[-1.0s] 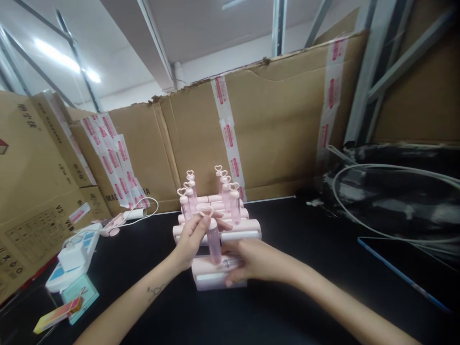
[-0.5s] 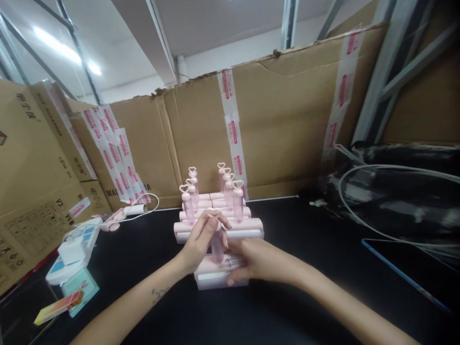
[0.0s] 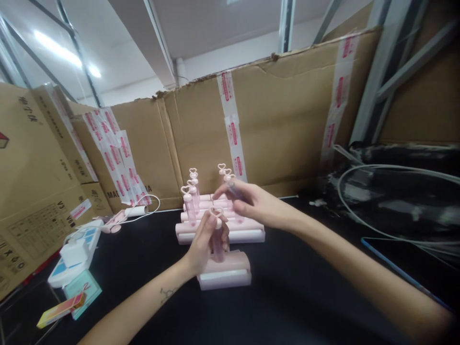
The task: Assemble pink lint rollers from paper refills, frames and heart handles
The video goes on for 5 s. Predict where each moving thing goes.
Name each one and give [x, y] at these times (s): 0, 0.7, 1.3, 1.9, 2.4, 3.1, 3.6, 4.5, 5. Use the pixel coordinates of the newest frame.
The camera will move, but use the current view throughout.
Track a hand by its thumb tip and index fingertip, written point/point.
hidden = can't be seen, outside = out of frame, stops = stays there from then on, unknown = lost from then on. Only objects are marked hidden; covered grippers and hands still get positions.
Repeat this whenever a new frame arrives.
pink lint roller head with white paper roll: [224, 267] [226, 268] [225, 272] [227, 278] [229, 281] [226, 288] [216, 287] [236, 294] [235, 300]
translucent pink handle tube: [218, 241] [219, 242] [221, 248] [224, 253] [227, 254] [230, 259] [215, 252] [225, 250] [228, 253]
pink heart-shaped handle cap: [216, 217] [219, 214] [222, 218] [228, 219] [234, 223] [234, 233] [215, 227] [221, 229] [216, 230]
translucent purple roller cover: [225, 281] [227, 280] [225, 285] [226, 290] [227, 292] [223, 300] [215, 299] [234, 309] [234, 315]
small clear-handled screwdriver: [232, 190] [206, 208] [199, 219] [202, 230] [205, 238] [204, 241] [200, 216] [213, 217] [213, 214]
left hand: [260, 211]/[269, 221] [256, 212]/[267, 227] [249, 217]/[273, 218] [257, 206]/[275, 224] [256, 207]/[268, 238] [262, 219]/[270, 231] [240, 210]/[273, 232] [294, 244]/[287, 228] [270, 220]/[283, 253]
right hand: [268, 203]/[261, 198] [246, 210]/[234, 211] [250, 214]/[236, 218] [244, 218]/[241, 225] [243, 220]/[252, 233] [252, 231]/[255, 232] [259, 205]/[240, 204] [250, 221]/[252, 220] [252, 211]/[266, 219]

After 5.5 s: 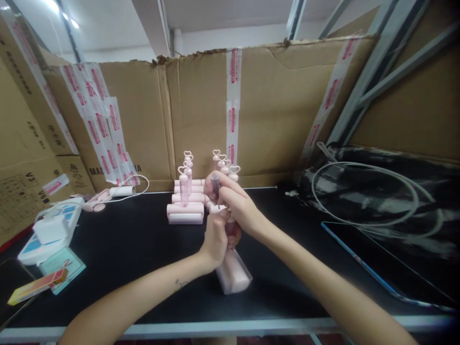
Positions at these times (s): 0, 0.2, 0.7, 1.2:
left hand: [268, 200]/[275, 233] [266, 199]/[277, 229] [257, 201]/[270, 232] [268, 198]/[275, 226]
right hand: [264, 191]/[263, 189] [265, 191]/[272, 194] [263, 194]/[268, 199] [266, 196]/[267, 200]

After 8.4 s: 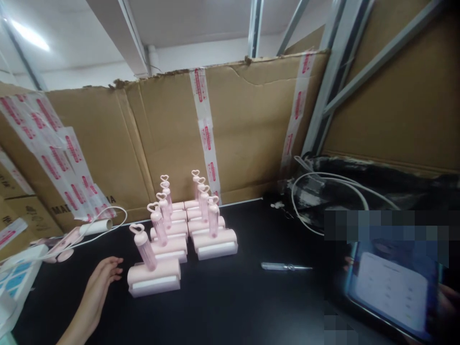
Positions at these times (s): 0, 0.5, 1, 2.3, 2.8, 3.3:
smartphone in blue case: hidden [369, 278] hidden [368, 288] [363, 283] [357, 278]

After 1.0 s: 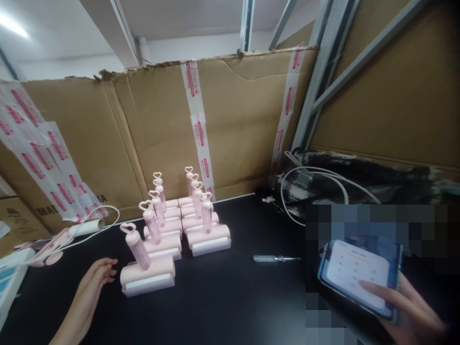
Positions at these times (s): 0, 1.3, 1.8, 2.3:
smartphone in blue case: hidden [357, 278] [352, 273] [347, 269]

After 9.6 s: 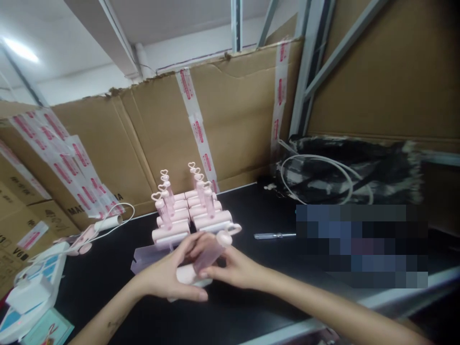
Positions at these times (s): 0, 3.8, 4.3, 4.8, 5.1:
pink lint roller head with white paper roll: [190, 277] outside stops
translucent pink handle tube: [209, 255] hidden hidden [187, 332] [230, 240]
pink heart-shaped handle cap: [229, 234] outside [282, 320] [280, 273] [229, 221]
left hand: [245, 286]/[247, 231] outside/[281, 334] unknown

